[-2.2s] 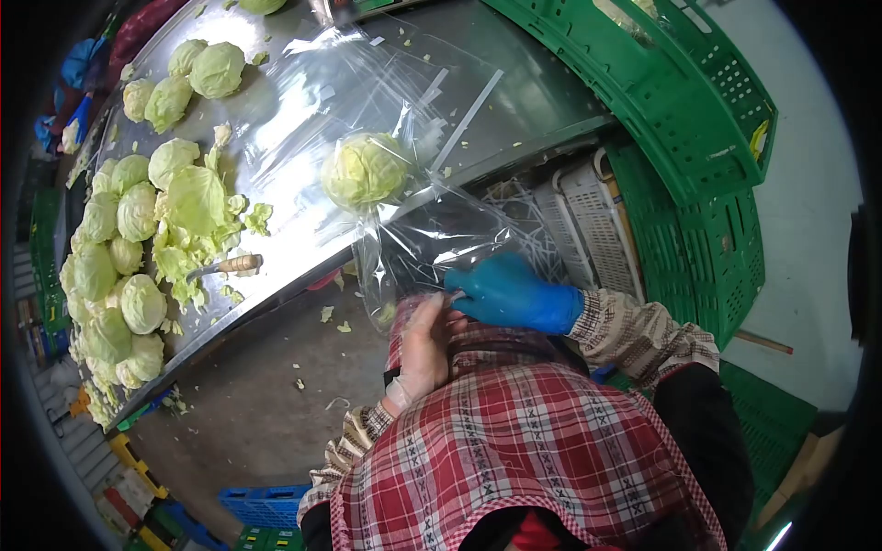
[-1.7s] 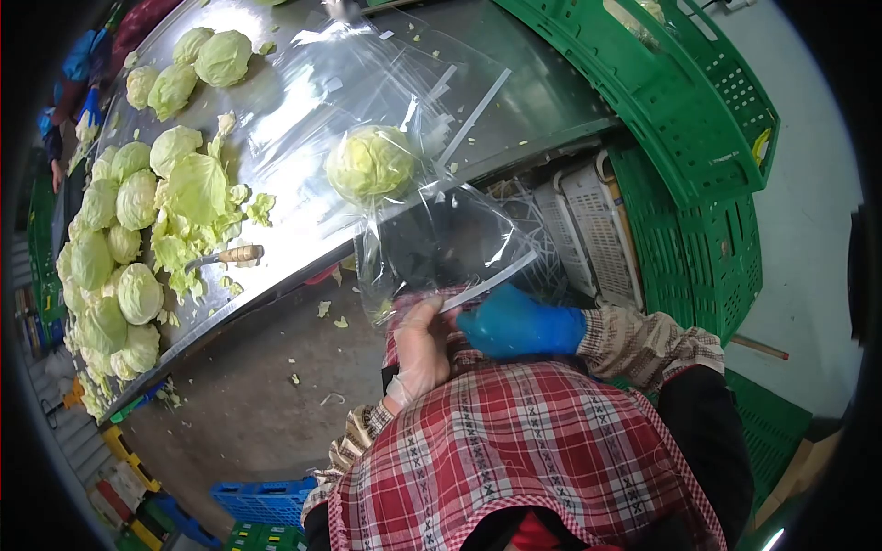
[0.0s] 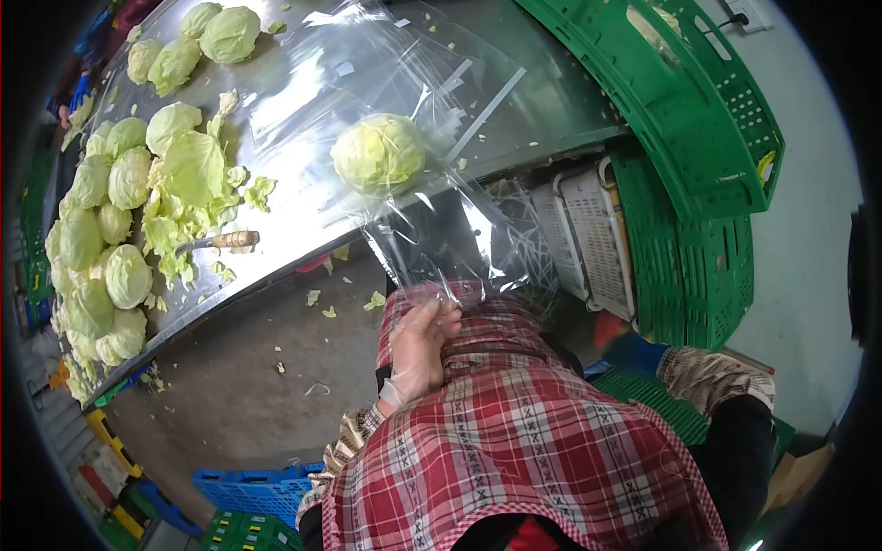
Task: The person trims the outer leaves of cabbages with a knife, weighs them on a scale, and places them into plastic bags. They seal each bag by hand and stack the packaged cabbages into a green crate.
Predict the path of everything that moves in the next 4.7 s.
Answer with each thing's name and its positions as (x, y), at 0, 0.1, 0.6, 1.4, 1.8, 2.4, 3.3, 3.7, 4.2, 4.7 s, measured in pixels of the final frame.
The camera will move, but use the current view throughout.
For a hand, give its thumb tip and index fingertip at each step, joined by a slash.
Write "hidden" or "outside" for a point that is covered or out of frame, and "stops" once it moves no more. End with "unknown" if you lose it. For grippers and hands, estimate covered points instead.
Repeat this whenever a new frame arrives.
cabbage in clear plastic bag: (379, 154) (378, 153) (381, 155) (380, 154) (383, 153) (370, 145) (379, 166) (366, 165) outside (620, 40)
left hand: (432, 303)/(439, 300) (433, 306)/(441, 302) (389, 344)/(401, 350) (365, 289)/(373, 269) (355, 258)/(361, 235) (285, 191)/(320, 198) (341, 215)/(331, 175) (345, 198)/(329, 160) outside outside
right hand: (605, 371)/(602, 371) (619, 365)/(616, 362) (511, 235)/(505, 199) (513, 227)/(492, 213) (496, 189)/(487, 170) (443, 90)/(439, 78) (412, 148)/(438, 109) (384, 122)/(380, 94) outside (643, 50)/(630, 66)

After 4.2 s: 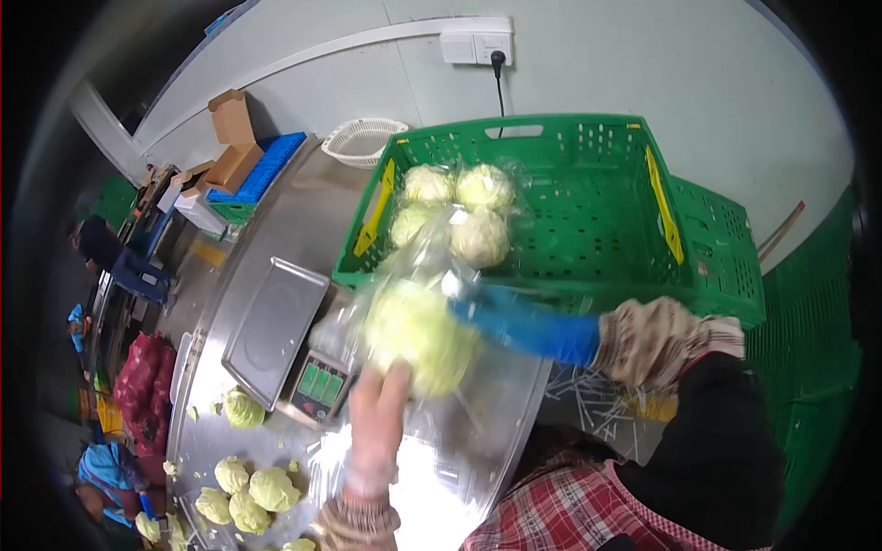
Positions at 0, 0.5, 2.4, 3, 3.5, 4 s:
cabbage in clear plastic bag: (418, 335) (482, 273) hidden hidden hidden hidden
green cabbage: (273, 489) (273, 489) (273, 489) (273, 489) (297, 473) outside
clear plastic bag: hidden hidden (391, 547) (344, 514) (355, 475) outside
left hand: (400, 367)/(410, 370) (441, 249)/(420, 240) outside outside/(258, 547) (283, 493)/(285, 488) outside
right hand: (453, 299)/(436, 305) (502, 267)/(508, 279) (340, 543)/(350, 538) (262, 497)/(266, 500) (270, 457)/(282, 456) outside

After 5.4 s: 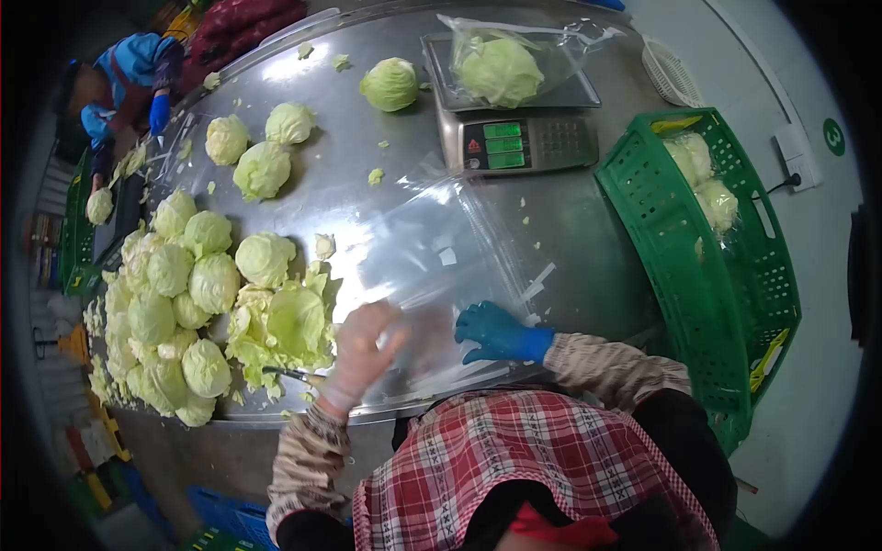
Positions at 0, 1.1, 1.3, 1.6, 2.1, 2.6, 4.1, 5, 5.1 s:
green cabbage: (163, 382) (163, 382) (163, 382) (163, 382) (163, 382) (163, 382) (191, 410) (525, 332) (488, 291)
clear plastic bag: (434, 324) (416, 268) (426, 299) (441, 342) (351, 378) (294, 403) (220, 392) (467, 293) (484, 255)
left hand: (404, 328)/(399, 312) (312, 301)/(305, 296) (327, 342)/(328, 333) (344, 466)/(336, 449) (235, 458)/(239, 411) (212, 461)/(221, 451) (133, 443)/(140, 426) (256, 358)/(297, 323) (256, 216)/(286, 221)
right hand: (468, 353)/(468, 337) (462, 349)/(449, 331) (441, 369)/(421, 319) (463, 369)/(424, 338) (294, 377)/(300, 377) (224, 372)/(222, 365) (151, 377)/(139, 364) (656, 279)/(657, 241) (593, 202)/(588, 169)

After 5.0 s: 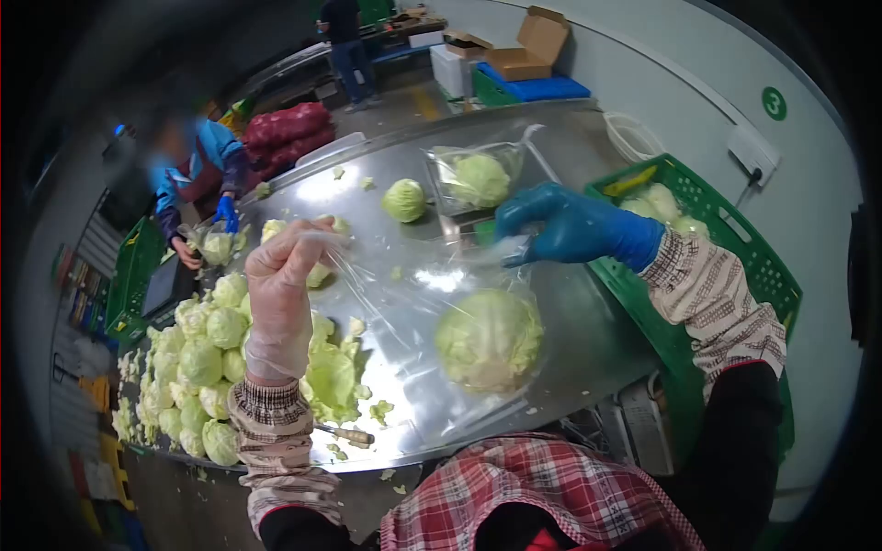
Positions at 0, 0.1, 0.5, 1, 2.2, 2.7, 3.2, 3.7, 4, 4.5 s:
green cabbage: (488, 339) (469, 327) (401, 258) stops
green cabbage: (245, 412) (245, 412) (245, 412) (245, 412) (245, 412) (256, 409) (231, 415) (350, 392) (441, 388) (466, 406)
clear plastic bag: (448, 320) (466, 304) (405, 258) (408, 251) stops
clear plastic bag: hidden hidden hidden (435, 373) (320, 396) (276, 425) (238, 419) (337, 379) (427, 368) (477, 438)
left hand: (331, 252)/(343, 263) (332, 231)/(341, 241) (345, 265)/(344, 262) (398, 413)/(392, 393) (252, 422)/(261, 417) (252, 428)/(253, 425) (188, 427)/(212, 419) (173, 367)/(196, 377) (361, 335)/(346, 340) (430, 498)/(436, 488)
right hand: (511, 247)/(503, 228) (486, 228)/(480, 213) (459, 252)/(455, 247) (469, 402)/(471, 391) (301, 324)/(291, 327) (237, 380)/(259, 381) (220, 367)/(217, 371) (433, 260)/(420, 237) (508, 252)/(502, 245) (576, 453)/(569, 445)

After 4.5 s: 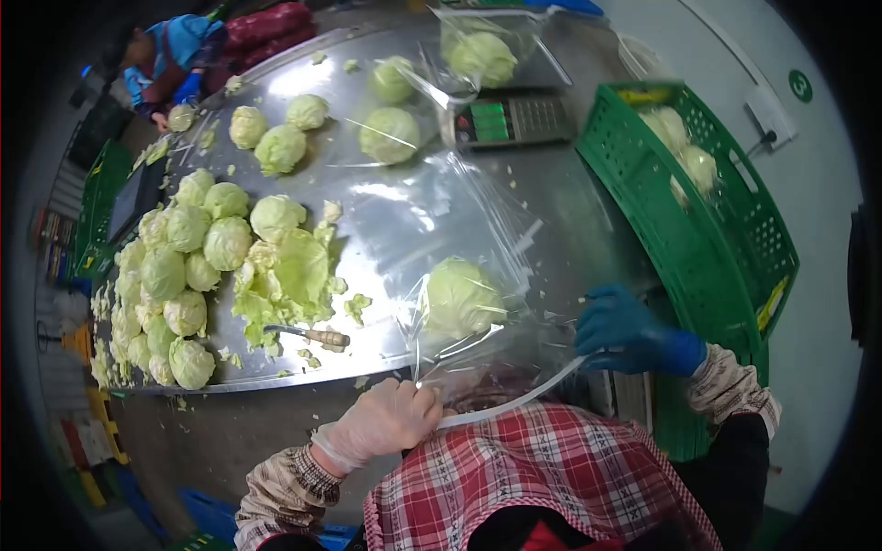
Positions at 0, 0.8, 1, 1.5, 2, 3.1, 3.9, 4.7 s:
green cabbage: (460, 299) (467, 318) (462, 318) (460, 314) (462, 312) (459, 322) (740, 199) hidden
clear plastic bag: (475, 337) (479, 344) (466, 340) (468, 346) (461, 317) (458, 315) (738, 194) hidden
left hand: (419, 414)/(426, 401) (443, 422)/(440, 411) (439, 421)/(433, 415) (434, 432)/(424, 419) (421, 351)/(426, 341) (422, 334)/(415, 302) (732, 185)/(731, 189) (475, 33)/outside
right hand: (588, 365)/(582, 354) (452, 420)/(453, 399) (454, 430)/(456, 411) (686, 365)/(691, 346) (537, 314)/(529, 303) (483, 297)/(487, 270) (758, 210)/(746, 204) (597, 6)/(600, 9)

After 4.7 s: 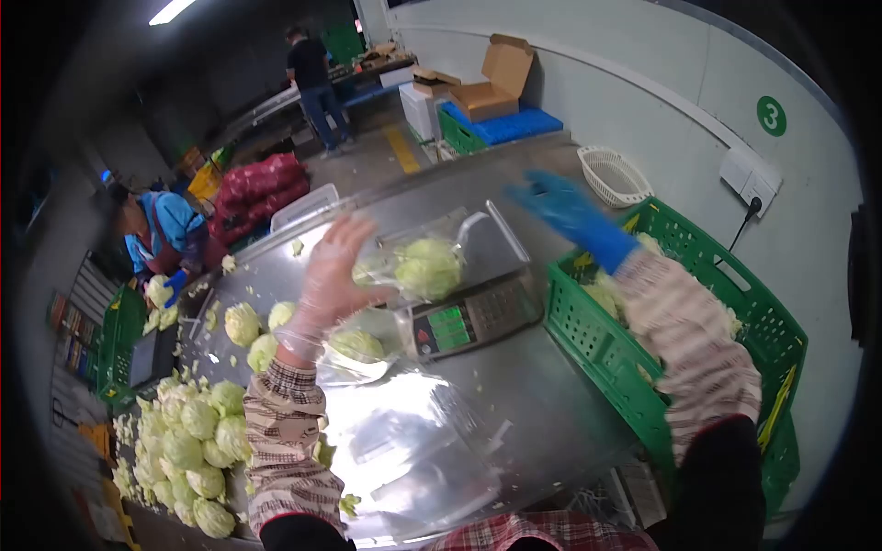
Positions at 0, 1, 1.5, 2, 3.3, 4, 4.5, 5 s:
green cabbage: (427, 269) (437, 474) (434, 495) (428, 498) (419, 493) (443, 491) (441, 492) (445, 504)
clear plastic bag: (425, 259) (437, 460) (456, 532) (449, 529) (421, 520) (437, 489) (436, 487) (444, 500)
left hand: (386, 289)/(372, 223) (361, 515)/(365, 508) outside outside outside/(346, 547) (362, 494)/(375, 501) (357, 471)/(363, 486) (416, 528)/(405, 502)
right hand: (513, 201)/(528, 185) (481, 415)/(480, 399) outside/(539, 544) outside (633, 509)/(640, 488) (490, 487)/(484, 486) (465, 443)/(473, 446) (478, 505)/(479, 488)

